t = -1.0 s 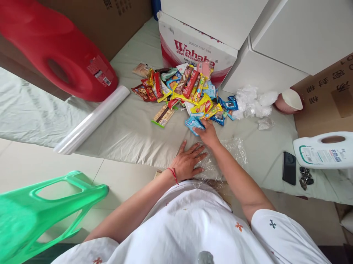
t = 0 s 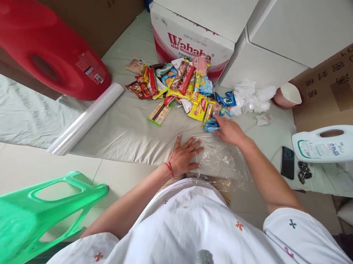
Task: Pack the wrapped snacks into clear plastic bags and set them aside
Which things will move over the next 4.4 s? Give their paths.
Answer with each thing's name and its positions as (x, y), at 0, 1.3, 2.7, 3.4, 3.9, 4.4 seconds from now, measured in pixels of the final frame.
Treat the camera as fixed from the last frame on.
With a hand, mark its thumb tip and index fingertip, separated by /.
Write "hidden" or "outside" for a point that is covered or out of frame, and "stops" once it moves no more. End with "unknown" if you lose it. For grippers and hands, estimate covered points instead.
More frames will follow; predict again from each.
left hand: (200, 166)/(205, 149) (196, 150)/(200, 139) (193, 157)/(188, 144) (192, 151)/(188, 146) (195, 159)/(195, 161) (181, 175)/(189, 173)

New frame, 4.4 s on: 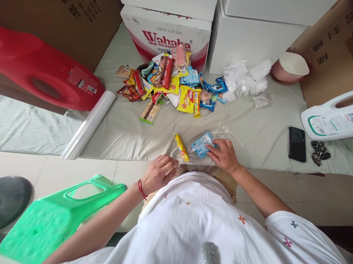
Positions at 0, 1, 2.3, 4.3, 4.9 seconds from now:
light blue snack packet: (202, 145) (202, 145) (206, 141) (202, 134) (206, 135)
clear plastic bag: (210, 147) (214, 144) (221, 139) (198, 131) (217, 138)
left hand: (174, 167)/(181, 164) (194, 149)/(192, 146) (205, 147)/(212, 139) unknown
right hand: (209, 152)/(205, 145) (208, 152)/(205, 145) (228, 146)/(229, 148) (213, 145)/(207, 138) (228, 132)/(227, 129)

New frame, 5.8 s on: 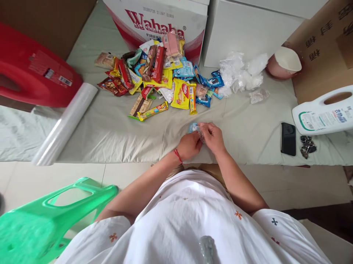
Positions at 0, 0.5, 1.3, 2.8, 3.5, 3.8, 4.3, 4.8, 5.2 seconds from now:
light blue snack packet: (195, 130) (199, 130) (198, 135) hidden (284, 62) stops
clear plastic bag: (199, 132) (199, 130) (198, 135) hidden (284, 62) stops
clear plastic bag: hidden hidden hidden hidden hidden (236, 76) (211, 123) (201, 135) (206, 134)
left hand: (201, 141)/(203, 141) (179, 127)/(184, 125) (192, 139)/(198, 128) (176, 144)/(179, 143) (175, 145)/(180, 143) (176, 144)/(180, 143) (191, 128)/(196, 133) (198, 131)/(199, 136) (201, 135)/(199, 138)
right hand: (200, 124)/(196, 128) (187, 142)/(189, 128) (204, 139)/(197, 127) unknown

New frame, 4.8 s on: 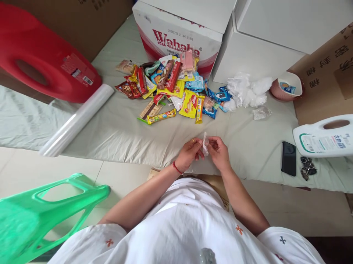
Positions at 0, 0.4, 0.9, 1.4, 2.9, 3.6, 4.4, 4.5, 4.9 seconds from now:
clear plastic bag: (205, 144) (210, 144) (206, 146) (211, 152) (210, 142) (213, 151) (217, 155) (217, 156) (220, 154)
left hand: (204, 141)/(203, 145) (205, 144)/(202, 147) (208, 147)/(203, 149) (195, 139)/(195, 144) (193, 141)/(189, 144) (207, 134)/(203, 143) (212, 129)/(213, 140) (219, 133)/(217, 141) (222, 135)/(216, 141)
right hand: (206, 144)/(209, 140) (208, 146)/(209, 146) (208, 149)/(207, 148) (224, 141)/(224, 145) (228, 142)/(220, 142) (222, 144)/(219, 147) (227, 145)/(223, 149) (228, 147)/(224, 151) (226, 147)/(223, 153)

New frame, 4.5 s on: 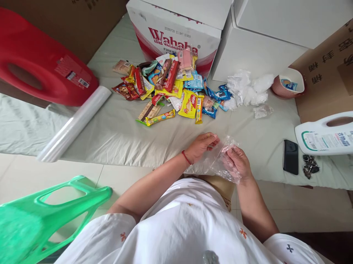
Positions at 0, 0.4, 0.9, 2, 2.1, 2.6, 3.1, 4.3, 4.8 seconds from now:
clear plastic bag: (218, 158) (221, 156) (210, 150) (208, 138) (208, 136) (207, 143) (208, 142) (192, 146) (198, 154)
left hand: (220, 134)/(217, 142) (222, 136)/(216, 142) (205, 130)/(202, 138) (183, 115)/(182, 120) (178, 121)/(179, 123) (191, 182)/(191, 186) (178, 141)/(180, 146) (156, 151)/(150, 156) (175, 155)/(167, 159)
right hand: (228, 148)/(225, 152) (227, 148)/(224, 154) (224, 141)/(221, 144) (235, 134)/(235, 138) (239, 135)/(239, 138) (223, 114)/(223, 120) (240, 126)/(236, 129) (218, 127)/(220, 129) (195, 132)/(186, 121)

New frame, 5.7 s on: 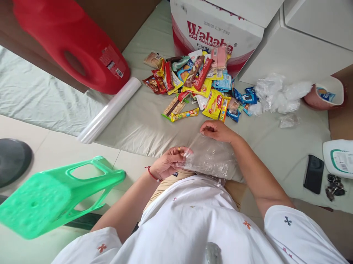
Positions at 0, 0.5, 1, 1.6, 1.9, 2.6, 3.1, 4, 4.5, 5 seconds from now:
clear plastic bag: (208, 155) (210, 155) (211, 151) (212, 151) (210, 150) (208, 149) (208, 148) (211, 149) (215, 152) (214, 150)
left hand: (187, 159)/(189, 152) (184, 149)/(182, 151) (174, 150)/(169, 155) (183, 138)/(178, 142) (174, 149)/(169, 155) (197, 138)/(201, 133) (187, 131)/(187, 126) (184, 118)/(183, 121) (203, 122)/(198, 125) (194, 135)/(197, 130)
right hand: (202, 133)/(202, 133) (204, 131)/(205, 132) (213, 126)/(213, 126) (212, 128)/(212, 128) (216, 124)/(216, 124) (216, 126)/(208, 117) (220, 172)/(221, 155) (220, 122)/(218, 123) (224, 128)/(221, 128) (221, 114)/(221, 112)

